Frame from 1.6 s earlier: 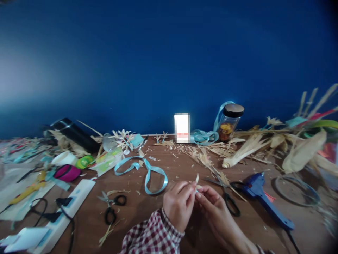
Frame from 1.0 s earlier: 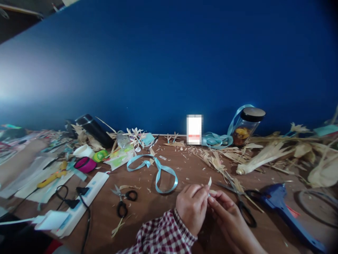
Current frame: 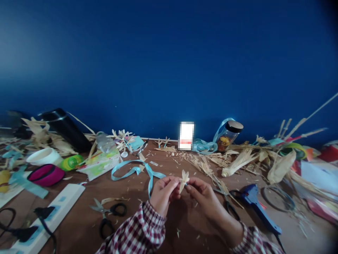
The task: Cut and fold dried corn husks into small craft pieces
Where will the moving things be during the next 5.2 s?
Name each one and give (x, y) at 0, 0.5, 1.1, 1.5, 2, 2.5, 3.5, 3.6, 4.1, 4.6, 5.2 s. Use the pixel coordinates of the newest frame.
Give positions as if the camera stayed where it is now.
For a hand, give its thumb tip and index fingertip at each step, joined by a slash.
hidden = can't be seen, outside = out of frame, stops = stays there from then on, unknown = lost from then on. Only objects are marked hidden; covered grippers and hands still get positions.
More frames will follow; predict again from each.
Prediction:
small corn husk flower: (184, 181) (170, 151) (163, 145) stops
left hand: (179, 178)/(180, 181) (162, 171)/(167, 174) (161, 171)/(166, 175) (166, 175)/(164, 166) (176, 184)/(174, 191) (216, 221)/(212, 221) (206, 222)/(208, 222) (203, 223)/(204, 225) (204, 236)/(198, 236) (208, 235)/(200, 241) (201, 215)/(202, 207)
right hand: (186, 186)/(184, 185) (169, 154)/(169, 155) (161, 146)/(164, 147) (170, 163)/(168, 166) (201, 191)/(196, 187) (214, 216)/(213, 200) (210, 217)/(207, 204) (209, 218)/(207, 205) (204, 226)/(202, 212) (204, 246)/(200, 239) (248, 210)/(246, 218)

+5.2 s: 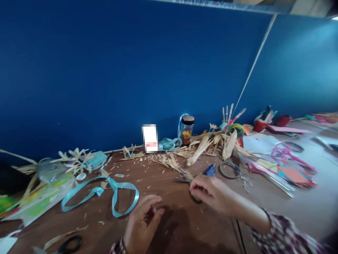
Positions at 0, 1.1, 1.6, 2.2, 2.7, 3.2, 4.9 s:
looped light blue ribbon: (111, 183) (110, 188) stops
left hand: (161, 210)/(163, 203) (117, 240)/(119, 244) outside outside outside outside (160, 214)/(165, 203)

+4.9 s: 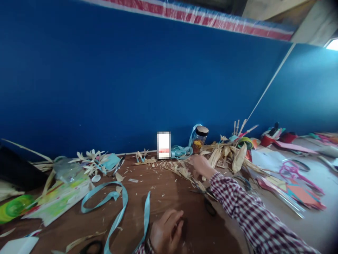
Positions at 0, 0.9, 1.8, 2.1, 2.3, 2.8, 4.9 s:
bundle of dried corn husks: (215, 157) (215, 157) (215, 157) (217, 158) (218, 159) (185, 188) (185, 191)
narrow corn husk strip: hidden hidden hidden hidden hidden (161, 202) (154, 200)
husk flower sprig with blue stem: hidden hidden hidden hidden hidden (197, 170) (178, 171)
left hand: (178, 224)/(183, 214) (177, 224)/(183, 213) (179, 224)/(183, 214) (179, 224)/(183, 214) (178, 223)/(182, 214) (180, 219)/(179, 203) (171, 227)/(177, 213)
right hand: (190, 165)/(190, 161) (197, 155)/(196, 153) (212, 159)/(213, 157) unknown

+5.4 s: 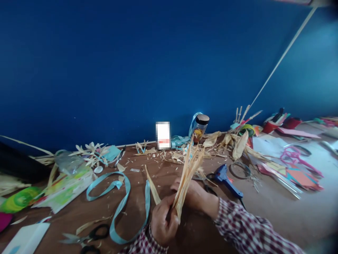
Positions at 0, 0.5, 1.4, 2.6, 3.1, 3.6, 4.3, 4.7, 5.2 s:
bundle of dried corn husks: (185, 179) (191, 181) (187, 180) hidden hidden hidden (175, 173) (172, 177) (175, 174)
husk flower sprig with blue stem: (178, 160) (179, 161) (227, 131) hidden hidden (220, 136) stops
right hand: (177, 195)/(170, 193) (192, 167)/(190, 153) (231, 153)/(231, 137) unknown

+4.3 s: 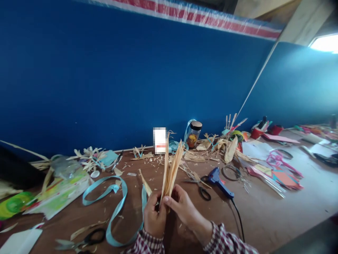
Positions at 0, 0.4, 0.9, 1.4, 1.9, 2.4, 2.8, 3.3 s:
bundle of dried corn husks: (171, 174) (169, 179) (171, 176) (172, 178) (168, 179) (191, 182) (188, 190) (193, 184)
left hand: (165, 198)/(166, 194) (163, 193)/(166, 192) (169, 195)/(169, 192) (163, 193)/(163, 186) (163, 196)/(159, 185) (165, 197)/(165, 192) (160, 195)/(164, 195) (163, 197)/(165, 195)
right hand: (164, 198)/(166, 194) (171, 188)/(168, 191) (173, 187)/(172, 190) (175, 186)/(174, 184) (165, 205)/(168, 194) (174, 192)/(173, 191) (168, 199)/(167, 197) (172, 193)/(174, 191)

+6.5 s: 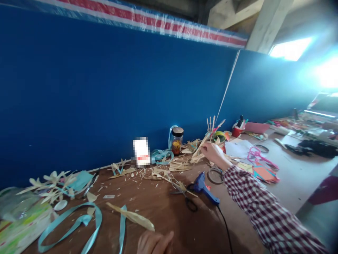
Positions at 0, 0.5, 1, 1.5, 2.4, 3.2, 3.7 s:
wide corn husk leaf: hidden hidden (184, 182) (147, 244) (145, 241) (184, 175) (200, 156)
right hand: (199, 149)/(200, 146) (185, 144)/(186, 141) (187, 160)/(185, 163) (147, 213)/(151, 221) (150, 212)/(152, 218) (187, 159)/(186, 166) (200, 155)/(201, 152)

